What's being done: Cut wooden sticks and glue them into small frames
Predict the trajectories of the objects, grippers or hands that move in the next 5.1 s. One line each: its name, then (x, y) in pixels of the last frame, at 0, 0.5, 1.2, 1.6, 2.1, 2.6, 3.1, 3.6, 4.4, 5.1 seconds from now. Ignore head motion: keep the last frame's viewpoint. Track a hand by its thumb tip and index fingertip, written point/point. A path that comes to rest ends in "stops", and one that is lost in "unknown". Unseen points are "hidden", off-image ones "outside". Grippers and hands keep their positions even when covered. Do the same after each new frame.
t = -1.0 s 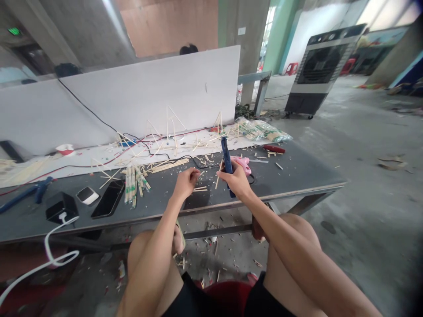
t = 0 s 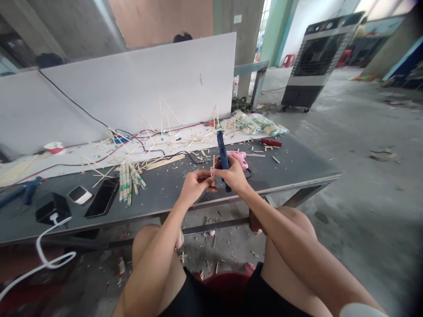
blue cutting pliers: (223, 158) (227, 159) (221, 185) (218, 187) (218, 190) (218, 192) (216, 193) (215, 186) (280, 160) (275, 165)
short wooden stick: (213, 171) (210, 169) (196, 171) (200, 175) (199, 179) (199, 180) (197, 180) (191, 182) (194, 183) (194, 184)
left hand: (217, 177)/(215, 178) (213, 177)/(212, 180) (198, 180)/(199, 182) (200, 184)/(198, 190) (196, 189)/(197, 193) (196, 189)/(195, 193) (194, 189)/(195, 191) (192, 186)/(190, 191) (192, 182)/(194, 183) (176, 177)/(180, 178)
right hand: (213, 170)/(217, 162) (216, 168)/(218, 162) (208, 189)/(215, 189) (206, 193)/(216, 195) (209, 198)/(219, 200) (211, 197)/(217, 199) (210, 197)/(215, 198) (208, 191)/(214, 193) (267, 161)/(281, 160) (261, 161)/(284, 156)

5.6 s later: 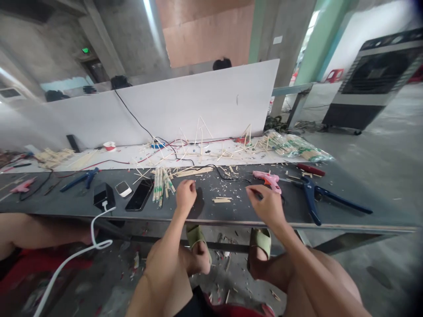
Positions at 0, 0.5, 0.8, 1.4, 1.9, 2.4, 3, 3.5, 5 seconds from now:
blue cutting pliers: (317, 194) (317, 194) (317, 194) (338, 199) (263, 185) (251, 187) (240, 200) (236, 201) (243, 195)
long wooden stick: hidden (188, 172) (195, 172) (210, 182) (231, 176) (223, 189) (210, 182) (204, 181) (205, 185)
left hand: (190, 184)/(194, 181) (176, 173)/(179, 173) (197, 172)/(198, 172) (215, 189)/(215, 184) (232, 187)/(229, 188) (226, 182)/(222, 181) (210, 177)/(204, 181) (214, 179)/(209, 181) (222, 181)/(223, 183)
right hand: (252, 190)/(247, 189) (248, 187)/(245, 187) (279, 178)/(286, 173) (319, 194)/(332, 198) (252, 189)/(252, 186) (240, 191)/(240, 186) (231, 204)/(230, 201) (227, 204)/(227, 203) (237, 197)/(237, 200)

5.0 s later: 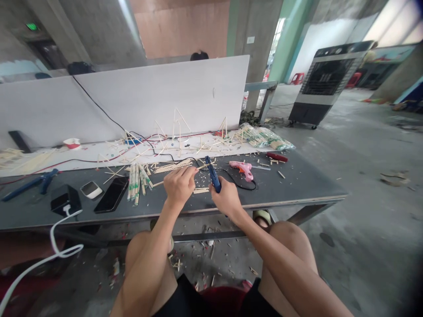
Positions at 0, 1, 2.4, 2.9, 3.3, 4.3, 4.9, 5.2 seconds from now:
blue cutting pliers: (216, 181) (215, 183) (210, 186) (211, 184) (210, 182) (215, 183) (235, 173) (252, 168)
long wooden stick: (180, 175) (180, 179) (179, 184) (175, 185) (176, 186) (192, 175) (166, 181) (166, 177)
left hand: (196, 171)/(198, 172) (194, 172)/(193, 175) (192, 175)/(191, 183) (192, 176)/(192, 180) (193, 175)/(193, 178) (202, 174)/(200, 171) (164, 162)/(167, 168) (175, 170)/(172, 167)
right hand: (212, 185)/(213, 188) (212, 187)/(212, 189) (207, 189)/(209, 190) (204, 187)/(209, 191) (205, 185)/(208, 189) (204, 189)/(204, 189) (223, 174)/(224, 173) (237, 166)/(238, 166)

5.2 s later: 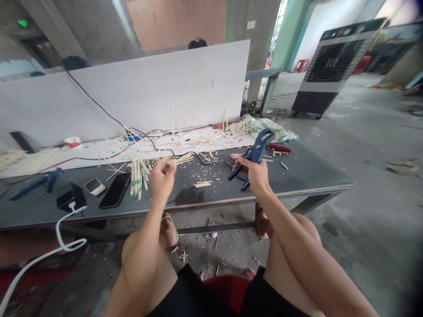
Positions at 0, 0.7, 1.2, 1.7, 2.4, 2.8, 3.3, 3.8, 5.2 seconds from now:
blue cutting pliers: (254, 158) (233, 167) (222, 177) (219, 178) (217, 179) (217, 178) (216, 178) (215, 178) (209, 178)
long wooden stick: (167, 172) (192, 165) (195, 164) (200, 164) (197, 165) (198, 166) (198, 166) (197, 166) (191, 168)
left hand: (175, 164)/(172, 162) (190, 168)/(191, 169) (193, 167)/(194, 165) (198, 168)/(198, 165) (195, 169)/(197, 167) (195, 169)/(196, 167) (195, 169)/(197, 168) (194, 170)/(196, 168) (190, 168)/(187, 175)
right hand: (238, 158)/(240, 158) (222, 167)/(225, 170) (213, 180)/(217, 181) (213, 180)/(217, 184) (212, 181)/(215, 185) (213, 181)/(215, 185) (212, 181)/(215, 185) (210, 182)/(214, 185) (206, 183)/(208, 185)

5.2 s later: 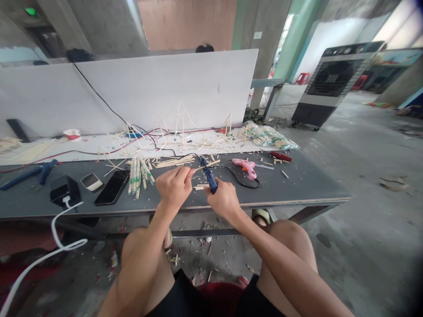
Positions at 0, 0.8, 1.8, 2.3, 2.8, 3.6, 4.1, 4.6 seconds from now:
blue cutting pliers: (211, 181) (213, 182) (205, 188) (201, 193) (247, 187) (310, 180) (305, 179) (305, 179)
long wooden stick: (195, 170) (195, 170) (185, 173) (174, 182) (170, 184) (167, 171) (170, 175) (170, 175)
left hand: (194, 170)/(190, 176) (196, 169)/(188, 179) (188, 171)/(182, 180) (181, 180)/(178, 187) (176, 180)/(172, 190) (169, 171)/(170, 172) (190, 180)/(194, 182) (192, 185)/(196, 185)
right hand: (208, 187)/(210, 189) (208, 186)/(210, 188) (197, 190)/(204, 195) (190, 200)/(198, 200) unknown

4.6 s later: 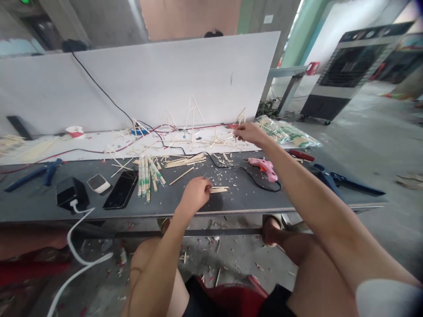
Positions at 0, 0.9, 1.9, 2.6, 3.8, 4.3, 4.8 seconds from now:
long wooden stick: (182, 176) (182, 176) (182, 176) (182, 176) (182, 179) (185, 175) (208, 168)
small wooden stick piece: hidden (229, 181) (221, 180) (222, 181) (271, 166) hidden hidden
left hand: (209, 188)/(212, 188) (216, 189)/(218, 190) (209, 186)/(212, 189) (222, 177)/(219, 172) (197, 179)/(200, 179) (185, 178)/(184, 181) (211, 171)/(208, 169)

